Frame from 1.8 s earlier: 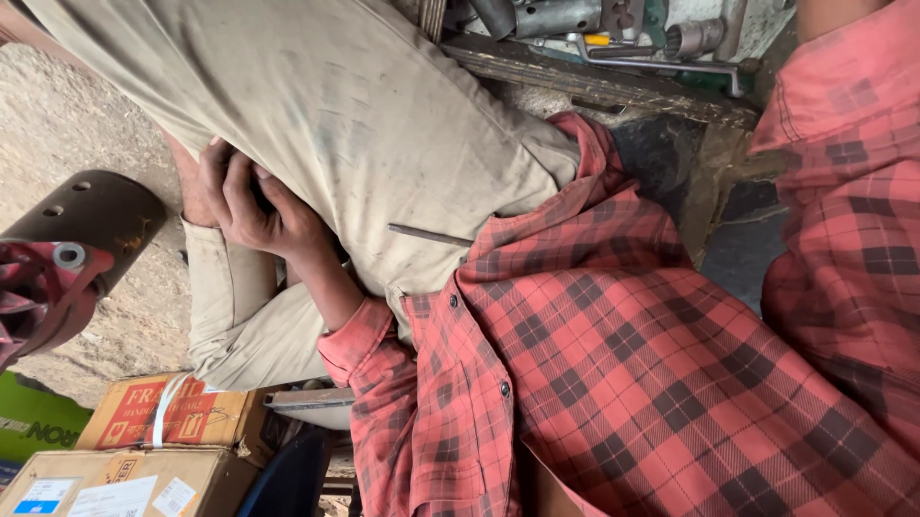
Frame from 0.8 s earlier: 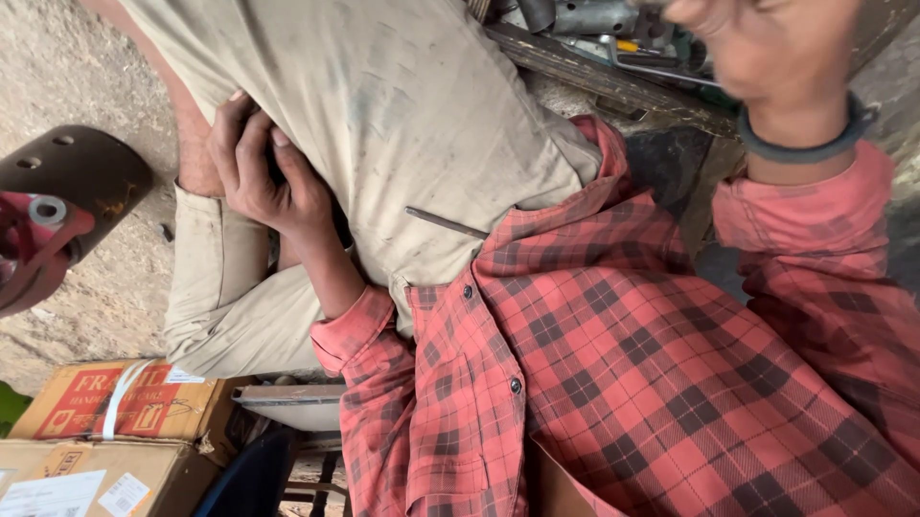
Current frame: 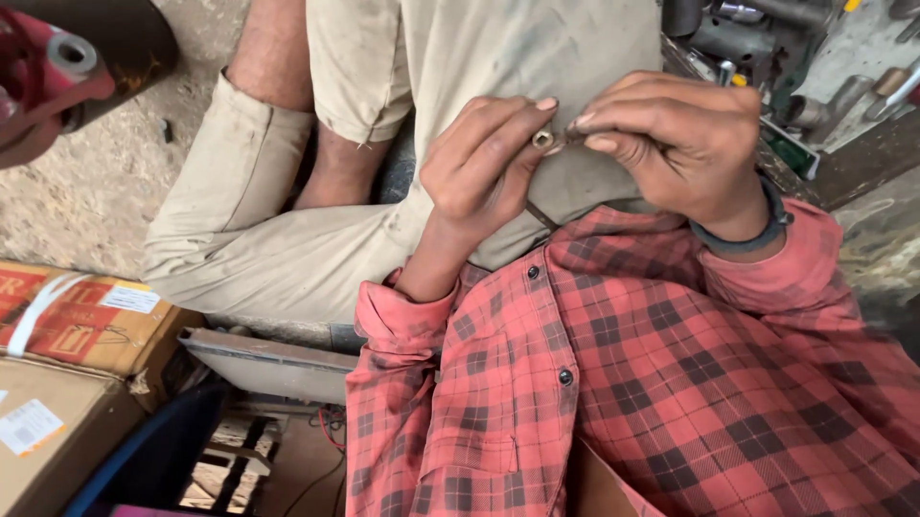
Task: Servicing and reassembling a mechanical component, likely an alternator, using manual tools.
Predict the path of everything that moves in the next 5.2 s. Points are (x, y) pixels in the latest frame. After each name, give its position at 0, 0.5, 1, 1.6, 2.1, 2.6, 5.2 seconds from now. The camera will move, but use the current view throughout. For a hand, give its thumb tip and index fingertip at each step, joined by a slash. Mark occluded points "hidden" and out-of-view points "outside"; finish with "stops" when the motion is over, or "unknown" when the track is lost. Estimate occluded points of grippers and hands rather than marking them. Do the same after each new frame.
T-handle wrench: (542, 217) (568, 205) (548, 171) (585, 191) (659, 209) (590, 163) (48, 111)
small silver socket: (545, 141) (492, 107) (504, 132) hidden hidden (525, 147) hidden
left hand: (551, 127)/(542, 101) (505, 107)/(485, 82) (501, 121)/(489, 97) (527, 161)/(528, 138) (559, 203)/(562, 175) (524, 162)/(519, 137) unknown
right hand: (584, 132)/(588, 114) (565, 223)/(589, 205) (547, 182)/(535, 112) (586, 194)/(620, 181) (635, 200)/(616, 206) (619, 133)/(580, 133) (137, 91)/(142, 83)

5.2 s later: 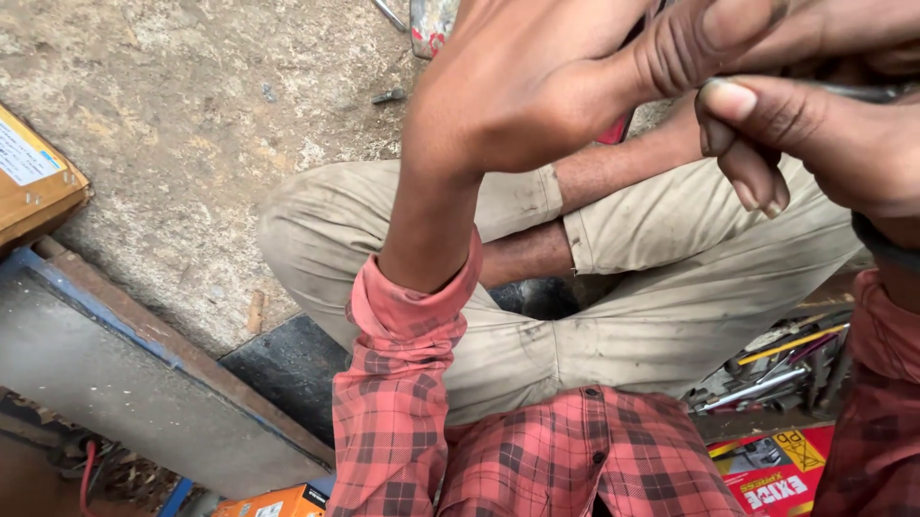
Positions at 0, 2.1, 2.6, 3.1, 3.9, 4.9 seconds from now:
T-handle wrench: (870, 92) (741, 51) (723, 191) (752, 166) (737, 120) (804, 106)
small silver socket: hidden (625, 3) (640, 124) (650, 114) (697, 96) (690, 116)
red alternator: hidden (583, 33) (568, 49) outside stops
right hand: (728, 87)/(702, 67) (710, 52)/(709, 20) (699, 154)/(699, 167) (720, 160)/(717, 141) (759, 114)/(709, 92) outside/(723, 82)

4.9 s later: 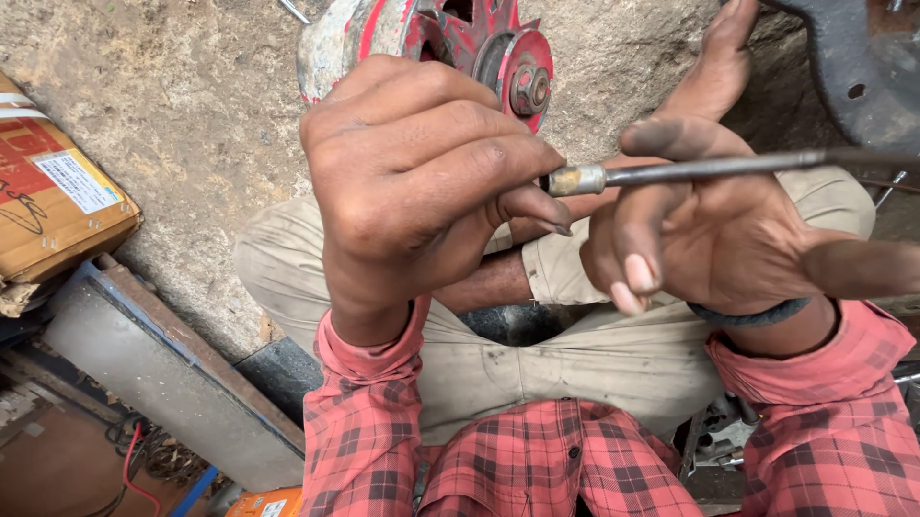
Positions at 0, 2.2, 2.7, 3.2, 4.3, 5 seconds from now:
T-handle wrench: (712, 168) hidden outside outside outside outside
small silver socket: (575, 181) hidden outside outside outside outside
right hand: outside/(634, 145) outside outside outside outside outside

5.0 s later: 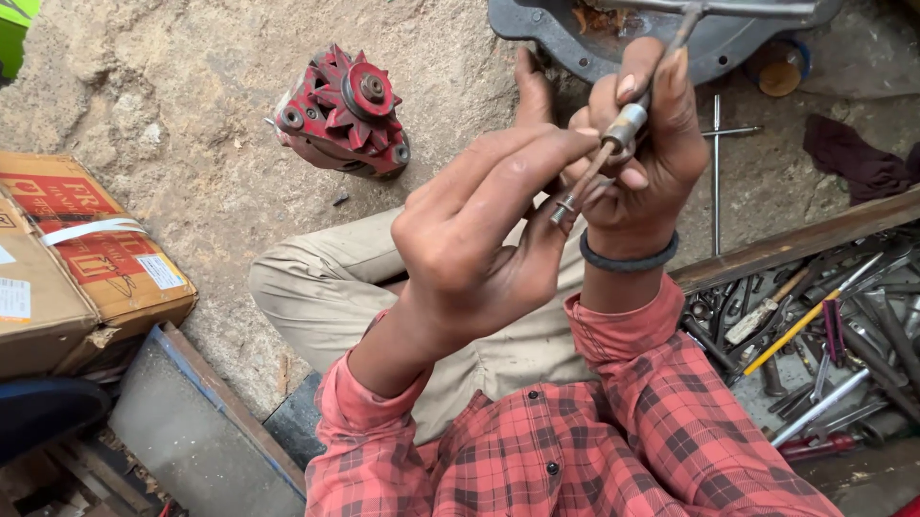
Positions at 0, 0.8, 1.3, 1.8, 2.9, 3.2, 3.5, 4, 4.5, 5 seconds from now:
T-handle wrench: (664, 65) (596, 119) (813, 11) (765, 9) (368, 97) (358, 96) (372, 90) (364, 87) (370, 81) (378, 93)
small silver socket: (624, 128) (560, 172) hidden hidden (330, 117) (319, 116) (335, 119) hidden hidden hidden
red alternator: (342, 115) (342, 115) (342, 115) (342, 115) (319, 122) (314, 117) (316, 117) (316, 111) (326, 115) (329, 107)
long rusty bolt: (585, 182) (500, 217) hidden hidden hidden hidden hidden hidden hidden hidden
left hand: (573, 175)/(579, 137) (524, 203)/(518, 180) (524, 55)/(522, 57) (544, 106)/(537, 85) (288, 140)/(310, 95) (282, 137)/(308, 92) (266, 128)/(310, 92) (279, 93)/(302, 52) (365, 103)/(341, 69) (360, 110)/(361, 76)
right hand: (692, 61)/(638, 106) (610, 119)/(587, 144) (854, 24)/(803, 27) outside (338, 116)/(343, 102) (333, 128)/(334, 103) (353, 124)/(348, 105) (345, 121)/(331, 102) (352, 90)/(350, 57) (346, 104)/(343, 80)

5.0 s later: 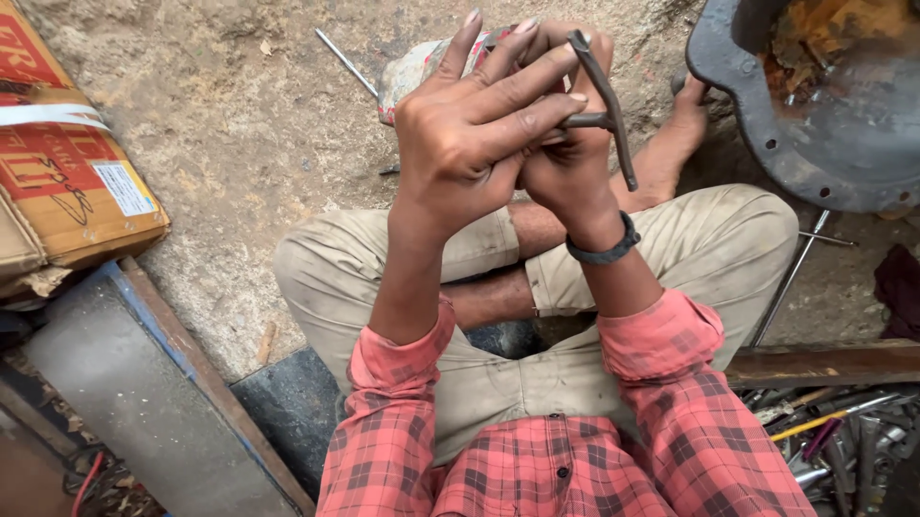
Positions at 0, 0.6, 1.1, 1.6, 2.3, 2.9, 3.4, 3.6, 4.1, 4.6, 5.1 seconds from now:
T-handle wrench: (575, 121) (547, 97) (566, 36) (551, 58) (584, 85) (580, 90) (576, 87) (572, 77) (594, 93) (612, 81) (576, 74)
red alternator: (467, 86) (579, 141) (668, 143) (613, 149) (599, 148) (587, 150) (556, 160) (552, 153) (538, 149) (563, 160) (538, 163)
dark metal pliers: hidden hidden (753, 241) (779, 266) (726, 266) (816, 289) outside (681, 214) outside (698, 255) (682, 245)
left hand: (535, 132)/(580, 102) (524, 111)/(564, 92) (567, 63)/(580, 49) (520, 78)/(560, 56) (542, 94)/(581, 73) (542, 96)/(575, 72) (525, 95)/(562, 68) (538, 93)/(578, 60) (553, 96)/(578, 77) (560, 107)/(593, 76) (544, 99)/(583, 62)
right hand: (503, 99)/(521, 68) (721, 243)/(739, 229) (792, 271)/(805, 283) (759, 281)/(757, 296) (666, 321)/(752, 241) (677, 344)/(808, 268) (704, 336)/(843, 272) (598, 294)/(635, 256) (696, 332)/(767, 294) (576, 268)/(680, 189) (624, 327)/(710, 231)

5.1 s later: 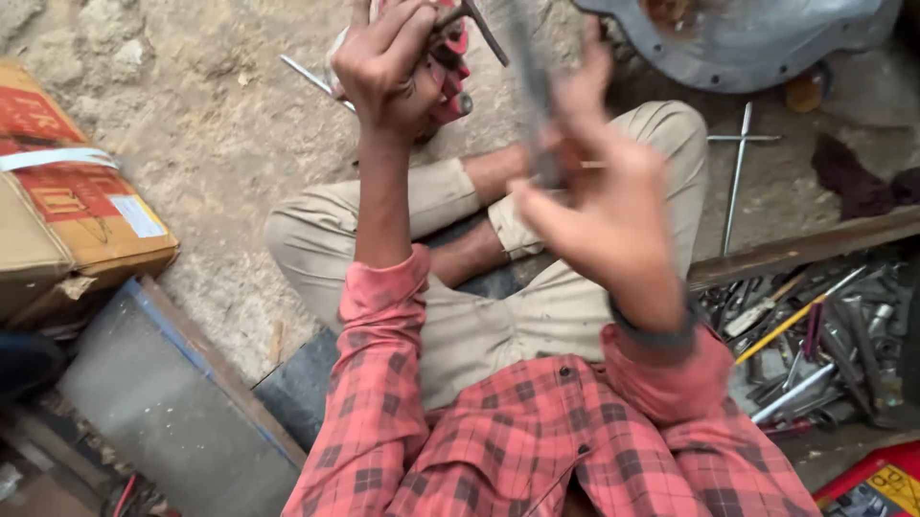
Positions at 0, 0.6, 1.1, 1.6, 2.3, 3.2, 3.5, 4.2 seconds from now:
T-handle wrench: (448, 17) (509, 26) (422, 22) (484, 32) (490, 35) (506, 43) (511, 45) (427, 39)
red alternator: (424, 72) (424, 62) (411, 71) (415, 78) (413, 77) (417, 78) (418, 79) (404, 56)
dark metal pliers: (535, 93) (608, 105) (505, 74) (735, 55) (637, 71) (736, 175) (735, 199) hidden
left hand: (435, 45)/(446, 4) (423, 39)/(439, 21) (420, 40)/(435, 17) (409, 47)/(422, 13) (411, 47)/(423, 19) unknown
right hand: (523, 183)/(550, 76) (514, 146)/(562, 51) (535, 133)/(555, 61) (583, 118)/(652, 16) (511, 139)/(562, 58) (729, 221)/(740, 242) (729, 217)/(741, 232) (423, 9)/(431, 10)

